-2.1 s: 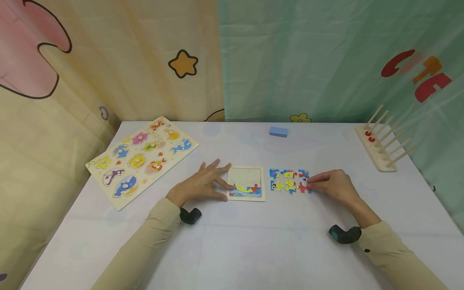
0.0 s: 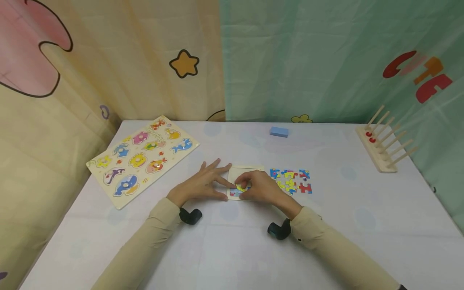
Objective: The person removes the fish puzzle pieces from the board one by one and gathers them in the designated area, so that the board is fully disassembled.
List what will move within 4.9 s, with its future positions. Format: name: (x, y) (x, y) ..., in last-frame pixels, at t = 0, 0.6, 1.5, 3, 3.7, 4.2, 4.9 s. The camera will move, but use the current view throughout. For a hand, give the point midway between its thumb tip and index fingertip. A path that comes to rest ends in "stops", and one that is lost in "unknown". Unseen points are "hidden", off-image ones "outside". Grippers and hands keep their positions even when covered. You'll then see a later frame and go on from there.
blue corner jigsaw piece with small red mark: (235, 193) (235, 191) (238, 188) (273, 197) (277, 202) stops
right hand: (236, 192) (236, 192) (233, 193) (276, 195) (279, 200) (279, 199) (257, 192)

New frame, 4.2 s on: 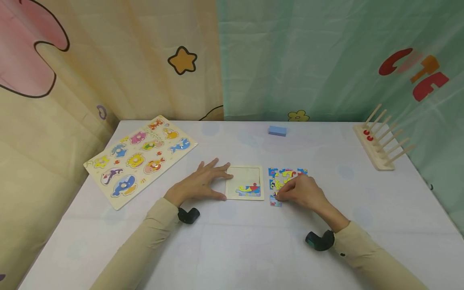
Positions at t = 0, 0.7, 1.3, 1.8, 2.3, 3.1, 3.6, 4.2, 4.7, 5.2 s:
yellow and blue edge jigsaw piece: (244, 190) (244, 190) (244, 190) (243, 190) (243, 190) (286, 197) (290, 200) stops
right hand: (277, 198) (256, 191) (248, 196) (247, 196) (248, 190) (290, 195) (294, 200) (293, 200) (273, 189) (254, 184)

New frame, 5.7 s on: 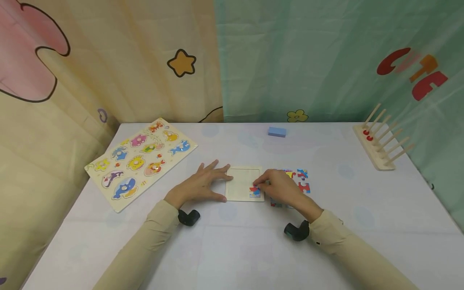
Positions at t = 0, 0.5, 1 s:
red and blue corner jigsaw piece: (255, 192) (256, 190) (275, 190)
right hand: (254, 187) (256, 188) (272, 189)

